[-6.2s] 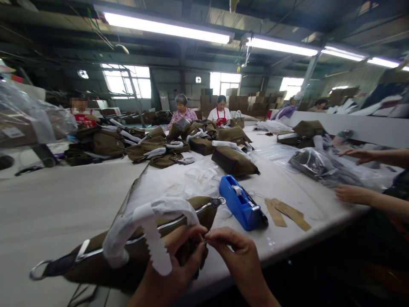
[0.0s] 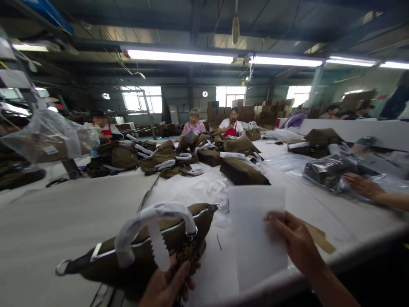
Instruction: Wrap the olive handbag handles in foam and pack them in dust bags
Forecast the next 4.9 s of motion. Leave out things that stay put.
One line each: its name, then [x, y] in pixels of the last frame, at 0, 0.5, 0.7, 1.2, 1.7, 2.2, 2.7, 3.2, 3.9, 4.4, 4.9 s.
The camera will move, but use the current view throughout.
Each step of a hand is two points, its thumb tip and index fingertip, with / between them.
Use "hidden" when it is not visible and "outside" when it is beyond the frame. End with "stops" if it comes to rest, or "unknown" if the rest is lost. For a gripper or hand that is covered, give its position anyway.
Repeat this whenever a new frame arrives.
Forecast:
olive handbag with wrapped handle and tassel charm: [144, 250] [144, 264] [144, 266] [143, 262] [143, 257] stops
white foam wrapping sheet: [257, 235] [216, 288] [212, 297] [207, 295] [195, 300] [205, 302] [203, 297] [196, 283] [197, 267] stops
left hand: [193, 261]/[197, 264] [207, 275]/[207, 270] [207, 276]/[206, 266] [206, 275]/[209, 281] [161, 289]/[163, 280] [196, 270]/[196, 262] [195, 273]/[197, 269] [194, 271]/[192, 253] [192, 270]/[184, 241] [200, 272]/[184, 243] [201, 277]/[183, 244]
right hand: [268, 217]/[266, 215] [225, 282]/[218, 271] [212, 273]/[204, 266] [204, 268]/[199, 266] [203, 263]/[196, 248] [203, 263]/[199, 251] [209, 262]/[201, 253] [202, 259]/[199, 262] [200, 261]/[201, 273] [200, 261]/[203, 276] [198, 262]/[200, 274]

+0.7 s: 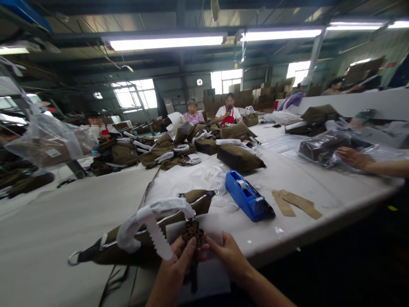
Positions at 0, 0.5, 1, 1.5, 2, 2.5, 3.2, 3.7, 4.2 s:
white foam wrapping sheet: [206, 256] [201, 254] [192, 259] [200, 259] [199, 257] [193, 248] [192, 236] stops
left hand: [198, 239]/[201, 235] [198, 239]/[204, 246] [163, 253]/[166, 249] [191, 238]/[193, 233] [191, 240]/[194, 239] [190, 238]/[189, 227] [189, 238]/[181, 218] [194, 239]/[180, 218] [195, 241]/[180, 220]
right hand: [205, 239]/[201, 236] [197, 234]/[194, 235] [196, 230]/[191, 221] [196, 230]/[194, 223] [202, 231]/[197, 226] [197, 230]/[196, 233] [195, 231]/[197, 240] stops

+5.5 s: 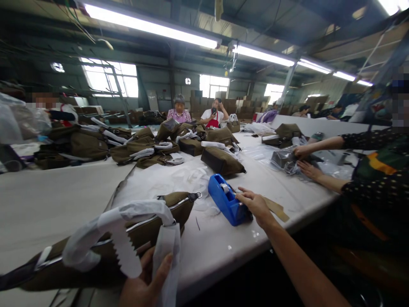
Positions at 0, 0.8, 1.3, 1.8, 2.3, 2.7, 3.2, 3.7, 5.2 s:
white foam wrapping sheet: [167, 263] [167, 262] [166, 266] [165, 270] [164, 271] [164, 271] [166, 275] [169, 269] hidden
left hand: [168, 252]/[166, 246] [168, 249]/[165, 244] [170, 250]/[168, 245] [169, 253]/[169, 247] [169, 255]/[170, 246] [166, 255]/[170, 247] [170, 249]/[169, 246] [175, 245]/[170, 244] unknown
right hand: [236, 195]/[235, 199] [242, 212]/[240, 217] [241, 218]/[240, 220] [200, 250]/[201, 257] [170, 237]/[177, 245] [177, 230]/[184, 248] [177, 257]/[170, 250] [165, 294]/[171, 288] [235, 195]/[234, 199]

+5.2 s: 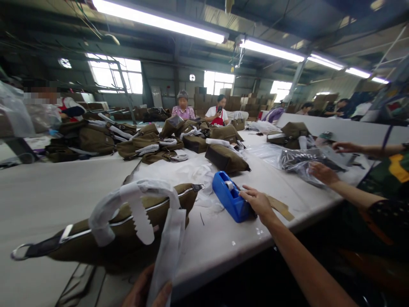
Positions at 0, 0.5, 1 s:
right hand: [240, 192]/[239, 196] [250, 211]/[248, 213] [231, 239]/[230, 244]

